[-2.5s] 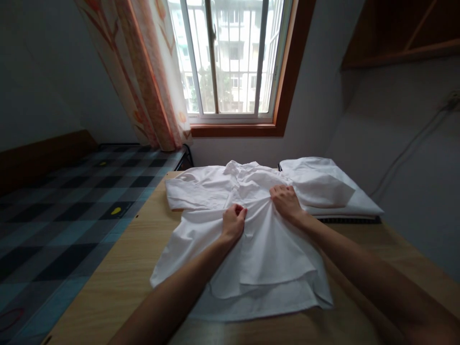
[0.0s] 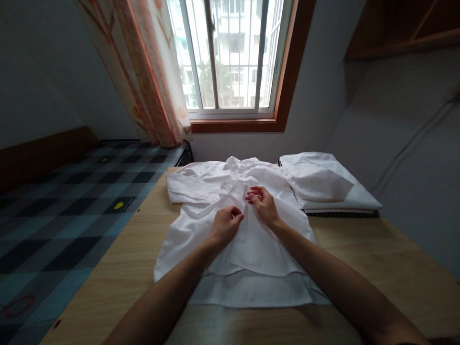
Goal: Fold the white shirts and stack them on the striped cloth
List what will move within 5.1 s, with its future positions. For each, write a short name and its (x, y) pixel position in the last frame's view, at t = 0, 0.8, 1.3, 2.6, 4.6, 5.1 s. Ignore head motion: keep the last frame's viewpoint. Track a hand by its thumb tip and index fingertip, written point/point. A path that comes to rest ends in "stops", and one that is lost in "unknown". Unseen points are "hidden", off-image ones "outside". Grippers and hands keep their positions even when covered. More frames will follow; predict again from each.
white shirt: (241, 225) (241, 225) (242, 224) (241, 228) (222, 229) (169, 153)
left hand: (243, 216)/(243, 220) (244, 213)/(244, 217) (244, 214)/(244, 219) (139, 189)/(131, 184) (210, 206)/(199, 213) (189, 170)/(188, 163)
right hand: (251, 194)/(251, 191) (246, 215)/(247, 215) (246, 215)/(245, 218) (324, 173)/(328, 171) (234, 245)/(223, 233) (253, 243)/(245, 231)

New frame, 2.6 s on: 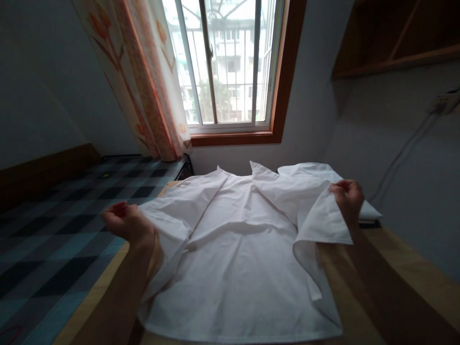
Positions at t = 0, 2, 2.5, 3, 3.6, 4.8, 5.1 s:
white shirt: (241, 244) (225, 247) (173, 168) (187, 186) (186, 192) stops
white shirt: (323, 176) (323, 176) (323, 176) (323, 176) (323, 191) (254, 253) (251, 257)
left hand: (141, 205)/(133, 201) (210, 222)/(200, 228) (189, 184)/(188, 177) (197, 200)/(190, 186) (225, 214)/(219, 200) (216, 298)/(225, 283) (236, 249)/(235, 226)
right hand: (321, 184)/(325, 182) (235, 263)/(224, 250) (255, 259)/(246, 246) (303, 203)/(311, 192) (324, 195)/(325, 198) (285, 233)/(286, 238) (274, 215)/(270, 215)

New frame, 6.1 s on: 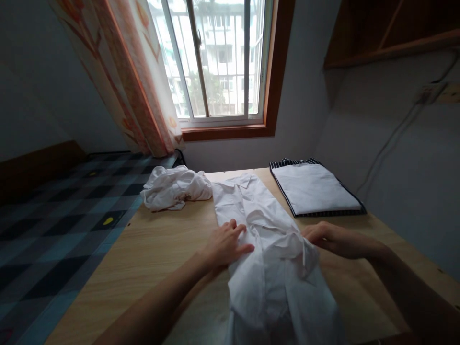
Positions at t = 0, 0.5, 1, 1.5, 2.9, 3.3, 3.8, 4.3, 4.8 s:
white shirt: (266, 251) (263, 253) (244, 243) (245, 249) (244, 247) (245, 249) (245, 245) (246, 242) (244, 236)
left hand: (251, 247)/(245, 231) (243, 234)/(239, 243) (169, 222)/(166, 233) (229, 248)/(245, 236) (236, 211)/(233, 207) (235, 216)/(234, 217) (232, 215)/(231, 215) (245, 193)/(243, 192) (243, 192)/(240, 195)
right hand: (304, 243)/(301, 255) (258, 210)/(257, 214) (322, 196)/(323, 198) (270, 251)/(263, 241) (251, 215)/(253, 212) (256, 220)/(258, 219) (243, 186)/(241, 187) (246, 192)/(245, 195) (255, 196)/(250, 191)

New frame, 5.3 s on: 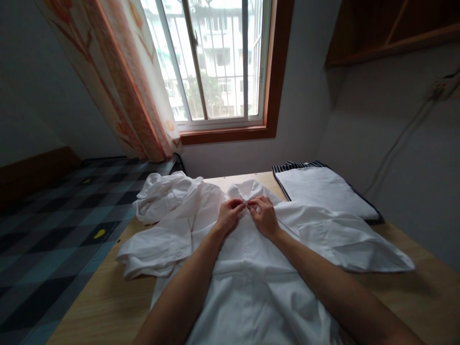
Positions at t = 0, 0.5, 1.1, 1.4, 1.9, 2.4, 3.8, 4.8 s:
left hand: (248, 205)/(246, 205) (250, 206)/(247, 207) (248, 208)/(254, 208) (251, 207)/(251, 205) (252, 207)/(249, 206) (248, 208)/(250, 207) (247, 206)/(244, 212) (246, 204)/(248, 207)

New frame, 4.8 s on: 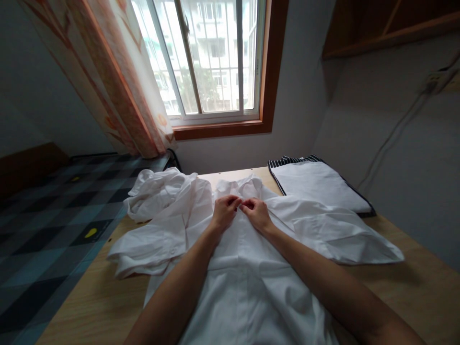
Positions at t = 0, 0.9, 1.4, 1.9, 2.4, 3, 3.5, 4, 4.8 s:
white shirt: (244, 255) (248, 246) (244, 247) (246, 245) (246, 248) (246, 248) (246, 248) (248, 255) (248, 255)
left hand: (241, 200)/(243, 204) (234, 183)/(237, 184) (240, 198)/(237, 197) (239, 198)/(237, 199) (237, 199)/(241, 199) (239, 200)/(239, 198) (224, 194)/(226, 194) (243, 212)/(239, 208) (238, 218)/(240, 217)
right hand: (240, 206)/(240, 207) (235, 187)/(238, 190) (239, 196)/(240, 197) (240, 198)/(240, 199) (241, 198)/(240, 200) (240, 198)/(239, 200) (255, 189)/(254, 193) (253, 188)/(253, 190) (299, 217)/(297, 216)

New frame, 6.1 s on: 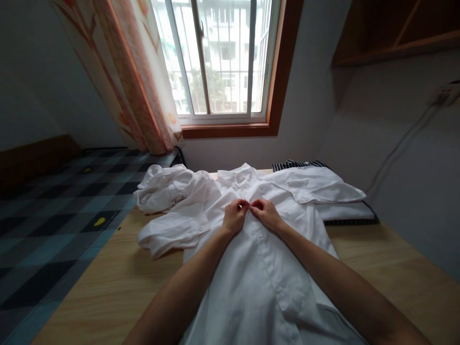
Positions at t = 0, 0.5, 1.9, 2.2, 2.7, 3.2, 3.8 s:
white shirt: (259, 244) (258, 244) (258, 244) (257, 244) (259, 247) (256, 243) (249, 236)
left hand: (246, 206)/(250, 206) (246, 209)/(249, 208) (250, 206)/(252, 207) (249, 208)/(249, 207) (236, 195)/(236, 196) (261, 262)/(244, 247) (204, 229)/(191, 236)
right hand: (250, 208)/(251, 209) (252, 207)/(252, 209) (253, 206)/(252, 209) (253, 208)/(249, 208) (255, 216)/(255, 210) (262, 239)/(266, 227) (288, 242)/(294, 240)

